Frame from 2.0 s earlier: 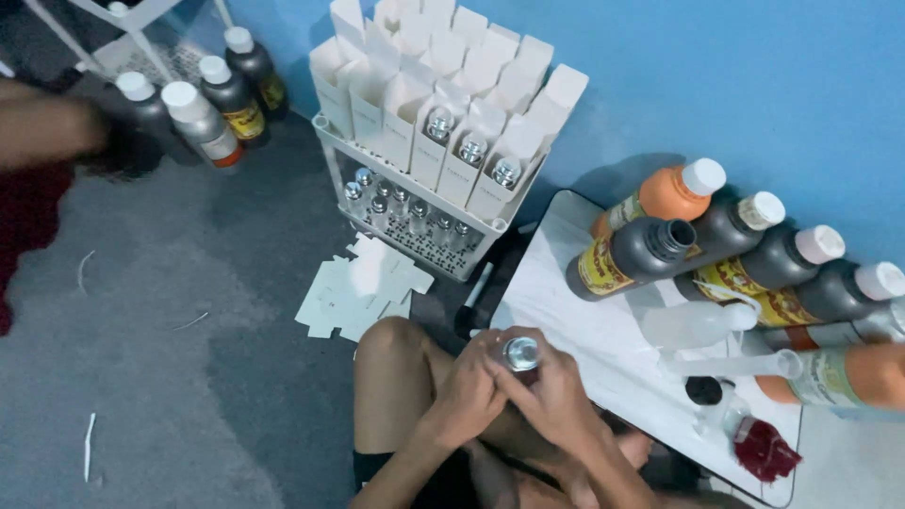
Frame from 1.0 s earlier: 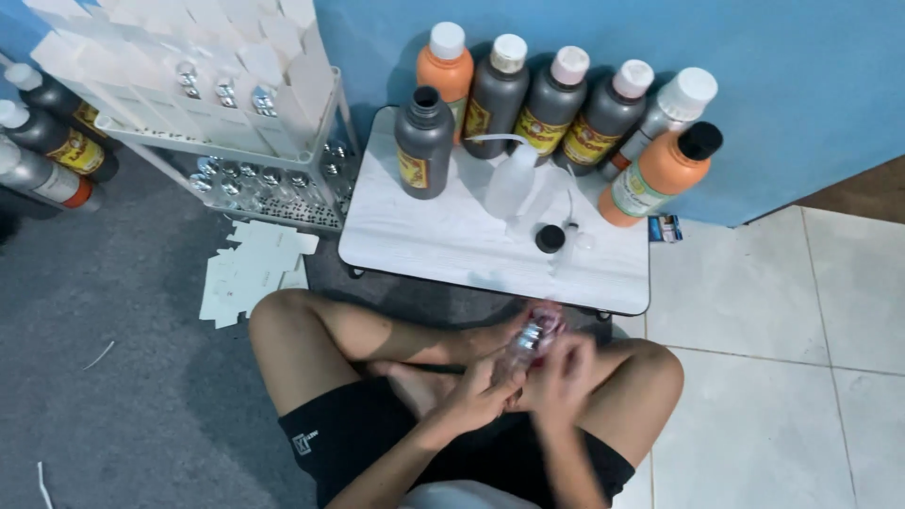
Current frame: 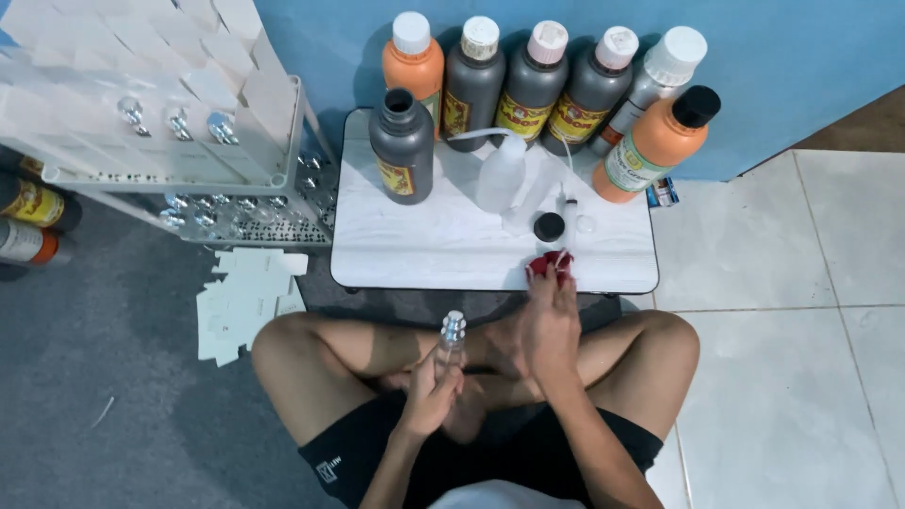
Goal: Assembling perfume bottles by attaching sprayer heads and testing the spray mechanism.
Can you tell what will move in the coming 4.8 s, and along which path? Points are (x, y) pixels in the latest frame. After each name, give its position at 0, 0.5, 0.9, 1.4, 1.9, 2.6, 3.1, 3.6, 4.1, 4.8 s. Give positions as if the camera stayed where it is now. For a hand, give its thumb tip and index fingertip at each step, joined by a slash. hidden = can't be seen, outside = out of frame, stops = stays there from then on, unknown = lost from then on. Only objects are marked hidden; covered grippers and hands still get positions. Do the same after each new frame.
glass perfume bottle with silver cap: (450, 346) (418, 356) (421, 352) (415, 363) (427, 364) (409, 343) (15, 33) (42, 49) (72, 64) (100, 96)
red checked cloth: (550, 266) (456, 201) (460, 233) (608, 269) (449, 364) (449, 231) stops
left hand: (459, 368)/(463, 361) (425, 375)/(432, 374) (428, 373)/(434, 370) (424, 382)/(435, 379) (431, 383)/(440, 374) (391, 357)/(419, 361) (261, 307)/(242, 302) (261, 290)/(246, 288) (262, 287)/(245, 287) (250, 282)/(247, 287)
right hand: (510, 319)/(533, 273) (445, 235)/(446, 221) (461, 266)/(462, 236) (580, 290)/(593, 271) (447, 364)/(434, 358) (379, 368)/(379, 356) outside (56, 78)/(28, 26) (98, 86)/(98, 49) (224, 251)/(232, 247)

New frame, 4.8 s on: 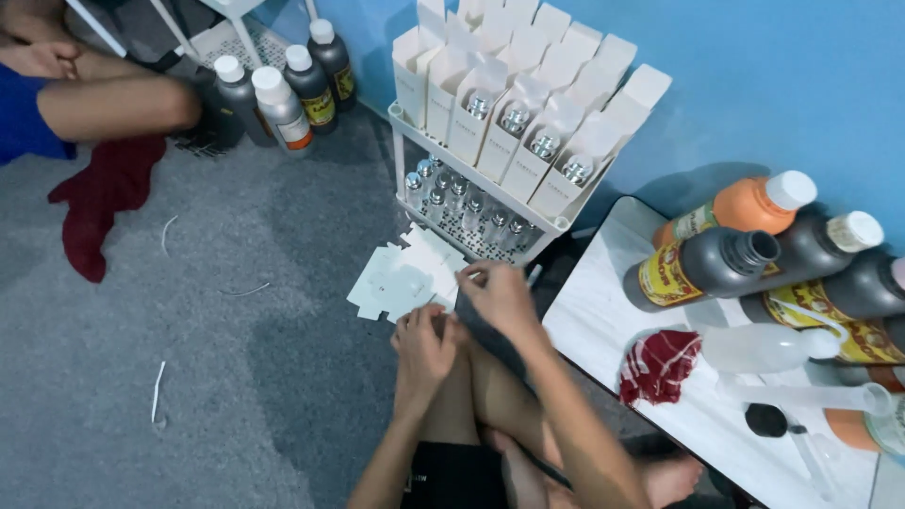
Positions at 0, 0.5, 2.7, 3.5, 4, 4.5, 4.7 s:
clear glass perfume bottle: hidden (434, 192) outside outside outside outside outside
silver sprayer head: hidden (436, 180) outside outside outside outside outside
left hand: (456, 310)/(445, 309) (444, 210)/(437, 189) outside outside outside outside outside
right hand: (465, 276)/(466, 274) (444, 276)/(448, 268) outside outside outside outside outside

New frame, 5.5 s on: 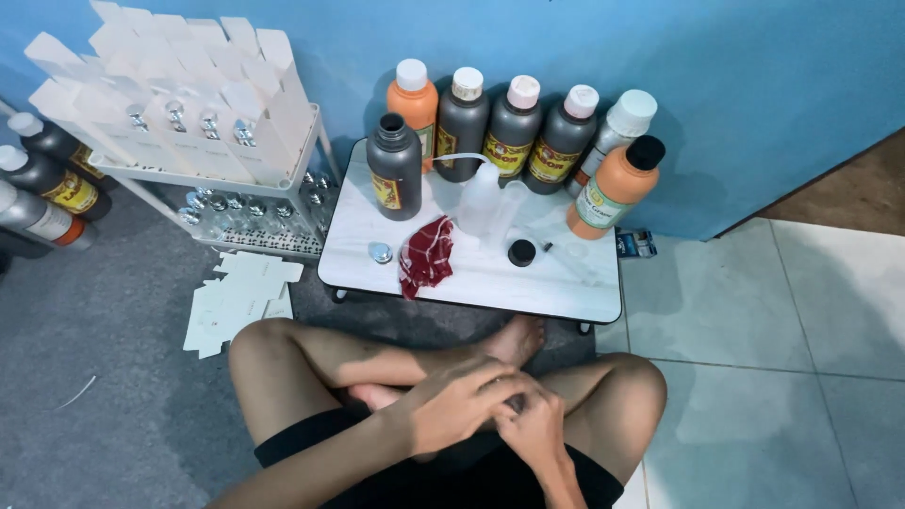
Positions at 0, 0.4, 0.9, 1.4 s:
clear glass perfume bottle: (515, 403) (502, 403) (519, 304) (487, 267)
silver sprayer head: (485, 369) (465, 365) (353, 240) (370, 229)
left hand: (492, 414)/(516, 387) (454, 383)/(475, 351) (381, 230)/(373, 229) (375, 241)/(360, 225)
right hand: (501, 403)/(508, 378) (493, 403)/(501, 391) (492, 301)/(516, 306) (464, 277)/(493, 255)

